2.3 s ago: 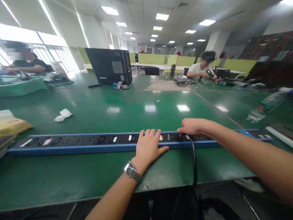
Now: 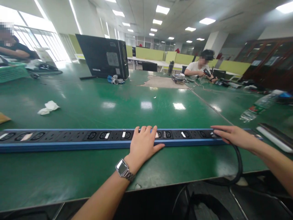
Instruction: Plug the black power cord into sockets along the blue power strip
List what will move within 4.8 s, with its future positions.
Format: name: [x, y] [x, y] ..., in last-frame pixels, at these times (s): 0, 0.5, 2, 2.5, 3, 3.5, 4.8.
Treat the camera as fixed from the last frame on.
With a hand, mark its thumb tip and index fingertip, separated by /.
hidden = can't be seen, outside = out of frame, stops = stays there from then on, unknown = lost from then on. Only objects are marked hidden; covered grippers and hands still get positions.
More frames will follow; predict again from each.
black power cord with plug: [240, 161] [231, 160] [107, 166] [108, 168] [99, 163] [93, 167] [161, 160]
left hand: [163, 144]/[157, 128] [163, 144]/[157, 128] [120, 141]/[123, 130] [124, 137]/[122, 131] [120, 132]/[123, 131] [119, 135]/[124, 128] [156, 135]/[157, 121]
right hand: [213, 129]/[211, 128] [209, 131]/[208, 129] [184, 140]/[183, 131] [184, 140]/[183, 132] [184, 141]/[183, 132] [184, 141]/[183, 132] [185, 136]/[184, 131]

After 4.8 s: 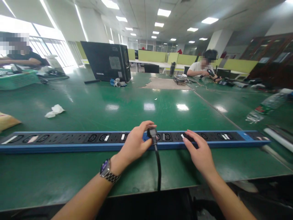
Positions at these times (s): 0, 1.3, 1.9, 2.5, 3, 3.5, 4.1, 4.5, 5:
black power cord with plug: [159, 163] [190, 162] [240, 163] [241, 164] [236, 164] [204, 154] [163, 142] [107, 171] [105, 171]
left hand: [154, 137]/[156, 123] [168, 147]/[163, 128] [167, 146]/[163, 128] [168, 147]/[163, 128] [168, 147]/[163, 128] [168, 147]/[163, 128] [160, 142]/[165, 130] [104, 135]/[102, 129] [117, 139]/[119, 131]
right hand: [185, 139]/[184, 133] [179, 131]/[177, 130] [213, 131]/[213, 131] [214, 132]/[215, 133] [214, 134]/[214, 134] unknown

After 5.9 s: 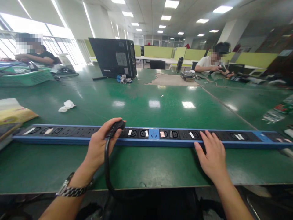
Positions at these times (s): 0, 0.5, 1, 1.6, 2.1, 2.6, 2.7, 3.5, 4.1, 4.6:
black power cord with plug: [107, 161] [154, 161] [194, 162] [202, 163] [195, 163] [241, 167] [253, 168] [167, 147] [105, 165] [110, 164]
left hand: [126, 131]/[125, 121] [152, 137]/[156, 129] [177, 140]/[176, 120] [173, 144]/[170, 128] [174, 144]/[171, 128] [174, 144]/[171, 127] [174, 144]/[170, 127] [163, 134]/[165, 125] [119, 132]/[116, 125] [127, 133]/[125, 126]
right hand: [197, 144]/[200, 134] [197, 144]/[199, 134] [185, 132]/[183, 128] [186, 130]/[185, 134] [187, 131]/[185, 127] unknown

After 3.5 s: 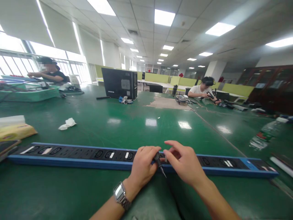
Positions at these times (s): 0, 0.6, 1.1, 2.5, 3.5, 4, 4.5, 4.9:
black power cord with plug: [163, 171] [100, 191] [105, 190] [189, 185] [192, 189] [216, 184] [230, 188] [239, 191]
left hand: [159, 157]/[161, 148] [118, 154]/[116, 146] [126, 156]/[124, 148] [171, 169]/[169, 154] [172, 169]/[171, 154] stops
right hand: [166, 152]/[163, 145] [184, 156]/[184, 153] [185, 156]/[184, 153] [183, 153]/[180, 157] [181, 153]/[183, 158] [196, 140]/[197, 143] unknown

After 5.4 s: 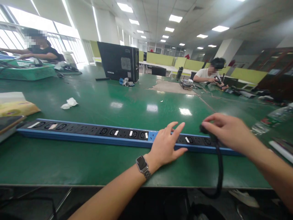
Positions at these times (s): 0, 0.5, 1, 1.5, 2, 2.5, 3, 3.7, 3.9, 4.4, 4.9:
black power cord with plug: [221, 164] [120, 165] [121, 163] [121, 163] [113, 162] [112, 159] [116, 160] [126, 157] [141, 159] [152, 162] [153, 158]
left hand: [185, 148]/[183, 124] [128, 133]/[124, 125] [129, 136]/[130, 127] [129, 137]/[133, 124] [125, 139]/[129, 127] [126, 138]/[137, 127] [127, 141]/[137, 126] [142, 130]/[142, 120] [158, 136]/[157, 129] [157, 142]/[158, 131] [152, 136]/[155, 125]
right hand: [205, 125]/[205, 125] [191, 137]/[192, 136] [193, 139]/[191, 136] [193, 139]/[191, 136] [193, 138]/[191, 136] [193, 138]/[191, 136] [193, 138]/[191, 136] [194, 139]/[192, 136] [194, 139]/[191, 136] [193, 139]/[191, 136] [183, 131]/[181, 129]

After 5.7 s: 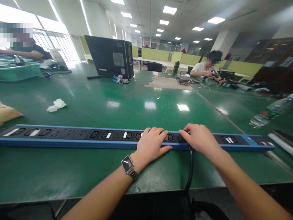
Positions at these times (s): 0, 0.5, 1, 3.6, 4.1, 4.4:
black power cord with plug: [192, 162] [195, 163] [226, 160] [98, 165] [94, 168] [98, 167]
left hand: [171, 147]/[168, 133] [171, 147]/[168, 131] [171, 147]/[168, 131] [109, 129]/[102, 120] [116, 137]/[112, 130] [117, 137]/[115, 129]
right hand: [180, 129]/[183, 134] [177, 130]/[182, 135] [203, 119]/[204, 124] unknown

